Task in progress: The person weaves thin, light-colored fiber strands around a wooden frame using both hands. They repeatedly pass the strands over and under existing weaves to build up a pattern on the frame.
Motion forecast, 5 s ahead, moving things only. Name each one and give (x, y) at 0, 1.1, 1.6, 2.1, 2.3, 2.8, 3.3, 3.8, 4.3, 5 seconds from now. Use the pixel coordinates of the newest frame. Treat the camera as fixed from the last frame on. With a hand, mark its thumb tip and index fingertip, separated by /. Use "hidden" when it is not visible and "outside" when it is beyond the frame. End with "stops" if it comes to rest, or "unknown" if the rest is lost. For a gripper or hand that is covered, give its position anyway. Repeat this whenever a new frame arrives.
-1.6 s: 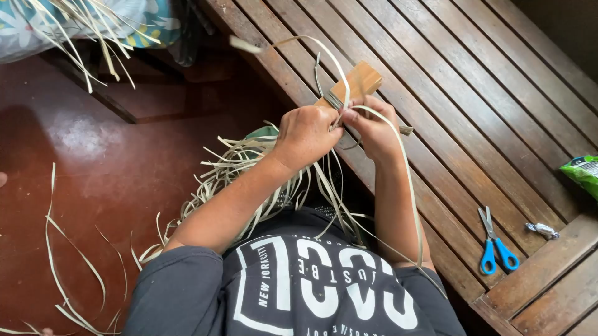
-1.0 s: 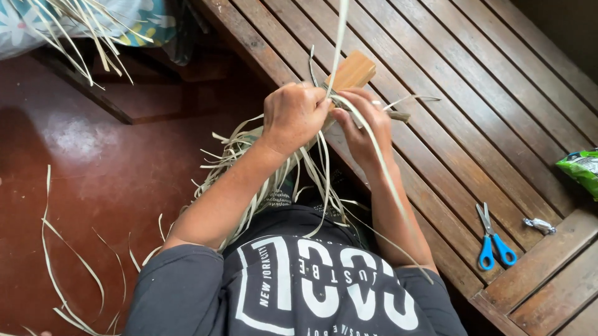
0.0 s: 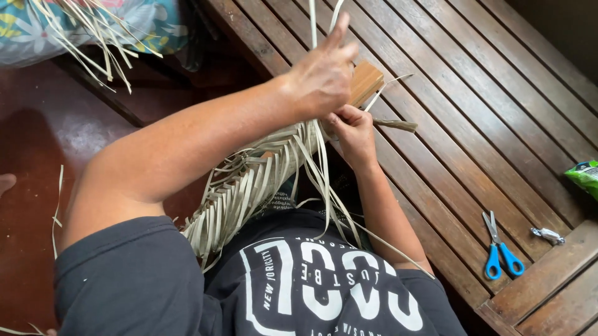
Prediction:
left hand: (339, 96)/(318, 89) (331, 116)/(324, 114) (328, 112)/(331, 109) (323, 107)/(324, 113) (317, 105)/(321, 113) (331, 106)/(326, 109) (330, 103)/(330, 109) (327, 113)/(316, 124) (329, 112)/(319, 113) (333, 114)/(335, 113)
right hand: (324, 115)/(326, 120) (314, 124)/(318, 115) (323, 121)/(325, 115) (323, 125)/(324, 119) (325, 124)/(324, 118) (333, 117)/(328, 124) (335, 119)/(347, 130) (335, 116)/(332, 124) (332, 111)/(332, 109) (332, 130)/(354, 105)

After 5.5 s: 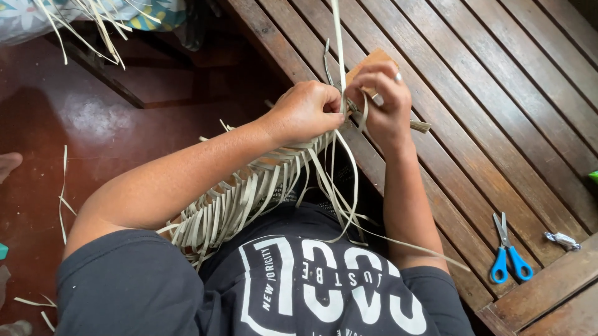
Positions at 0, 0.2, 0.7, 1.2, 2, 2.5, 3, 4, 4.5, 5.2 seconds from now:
wooden bar with woven fiber strands: (278, 163) (279, 156) (277, 154) (280, 169) (282, 170) (289, 154) (277, 162) (267, 175) (241, 161) (249, 156)
left hand: (340, 119)/(338, 120) (334, 104)/(324, 115) (336, 78)/(327, 72) (322, 132)/(312, 130) (322, 133)/(310, 132) (353, 56)/(328, 74) unknown
right hand: (345, 87)/(350, 88) (405, 61)/(413, 48) (335, 102)/(336, 103) (347, 125)/(340, 118) (330, 125)/(333, 123) (335, 128)/(341, 131) (331, 126)/(336, 112) (410, 226)/(421, 195) (317, 193)/(315, 188) (308, 183)/(310, 183)

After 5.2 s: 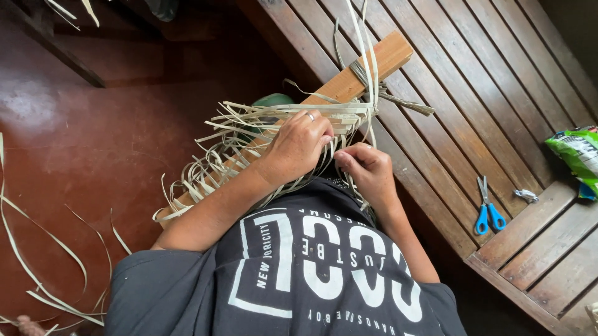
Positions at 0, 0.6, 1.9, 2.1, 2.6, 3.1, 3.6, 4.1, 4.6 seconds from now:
wooden bar with woven fiber strands: (271, 131) (271, 131) (263, 135) (256, 139) (264, 145) (257, 148) (263, 139) stops
left hand: (332, 137)/(326, 136) (325, 137)/(323, 136) (323, 136)/(317, 137) (319, 132)/(314, 139) (326, 145)/(325, 150) (321, 133)/(311, 129) (317, 169)/(308, 173) (290, 130)/(290, 133) (298, 134)/(299, 129)
right hand: (335, 155)/(335, 156) (343, 149)/(331, 157) (347, 147)/(345, 139) (340, 140)/(336, 133) (337, 132)/(341, 133) (331, 145)/(327, 135) (326, 132)/(325, 131) (323, 135)/(321, 137) (327, 137)/(325, 139)

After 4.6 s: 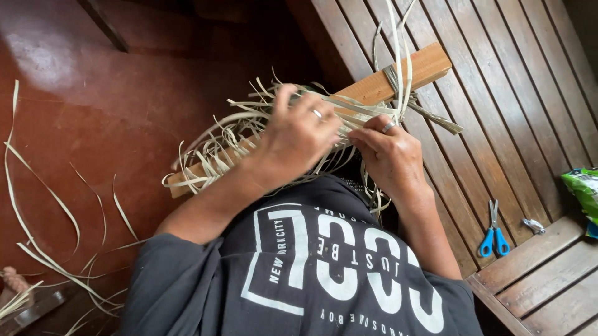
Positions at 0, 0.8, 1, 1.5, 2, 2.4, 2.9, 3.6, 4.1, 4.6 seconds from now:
wooden bar with woven fiber strands: (294, 131) (288, 131) (290, 130) (299, 127) (302, 132) (310, 130) (311, 129) (311, 126) (303, 127) (319, 124)
left hand: (329, 128)/(332, 123) (355, 137)/(350, 135) (353, 130)/(347, 140) (349, 136)/(347, 148) (353, 149)/(351, 151) (354, 153)/(349, 159) (360, 148)/(351, 155) (362, 151)/(352, 155) (358, 144)/(345, 145) (334, 145)/(323, 148)
right hand: (355, 136)/(354, 137) (363, 135)/(363, 134) (361, 130)/(369, 128) (370, 170)/(372, 168) (361, 167)/(361, 163) (381, 151)/(377, 161) (367, 146)/(368, 141) (361, 138)/(362, 138) (356, 139)/(360, 134) (365, 151)/(363, 145)

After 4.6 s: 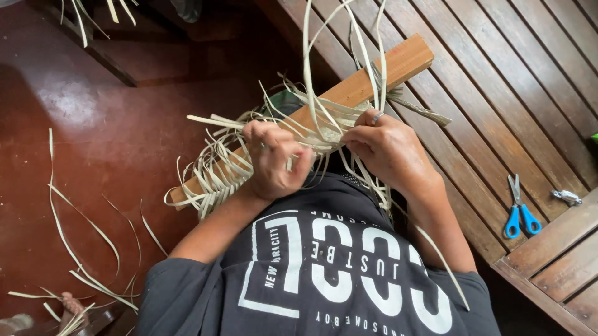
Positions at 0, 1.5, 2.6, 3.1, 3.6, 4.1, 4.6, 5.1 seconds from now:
wooden bar with woven fiber strands: (297, 126) (271, 134) (281, 132) (285, 132) (288, 128) (292, 124) (293, 124) (304, 126)
left hand: (313, 146)/(303, 150) (339, 135)/(330, 134) (335, 133)/(331, 137) (334, 139)/(336, 143) (334, 141)/(327, 151) (344, 142)/(341, 146) (346, 142)/(341, 146) (348, 143)/(344, 152)
right hand: (350, 145)/(347, 139) (347, 137)/(349, 135) (350, 147)/(354, 138) (350, 143)/(348, 141) (351, 141)/(357, 127) (351, 146)/(356, 145) (352, 156)/(355, 157) (369, 140)/(363, 142)

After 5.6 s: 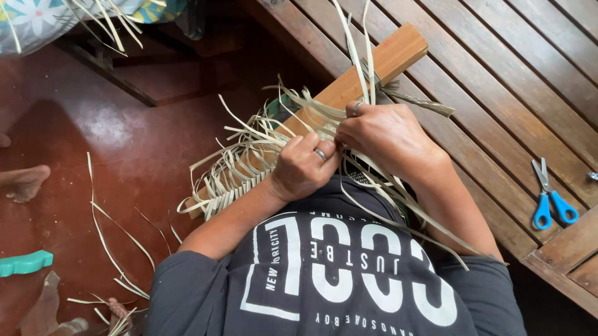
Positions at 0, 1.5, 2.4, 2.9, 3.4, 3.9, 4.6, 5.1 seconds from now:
wooden bar with woven fiber strands: (285, 131) (277, 140) (272, 136) (273, 134) (277, 130) (277, 133) stops
left hand: (335, 144)/(330, 153) (319, 136)/(315, 130) (326, 129)/(323, 134) (323, 131)/(323, 143) (320, 133)/(322, 145) (336, 147)/(326, 150) (336, 142)/(330, 146) (337, 134)/(333, 139)
right hand: (344, 136)/(355, 139) (336, 121)/(334, 121) (343, 143)/(357, 131) (339, 133)/(345, 128) (346, 138)/(348, 138) (344, 163)/(345, 166) (352, 145)/(357, 142) (350, 158)/(349, 160)

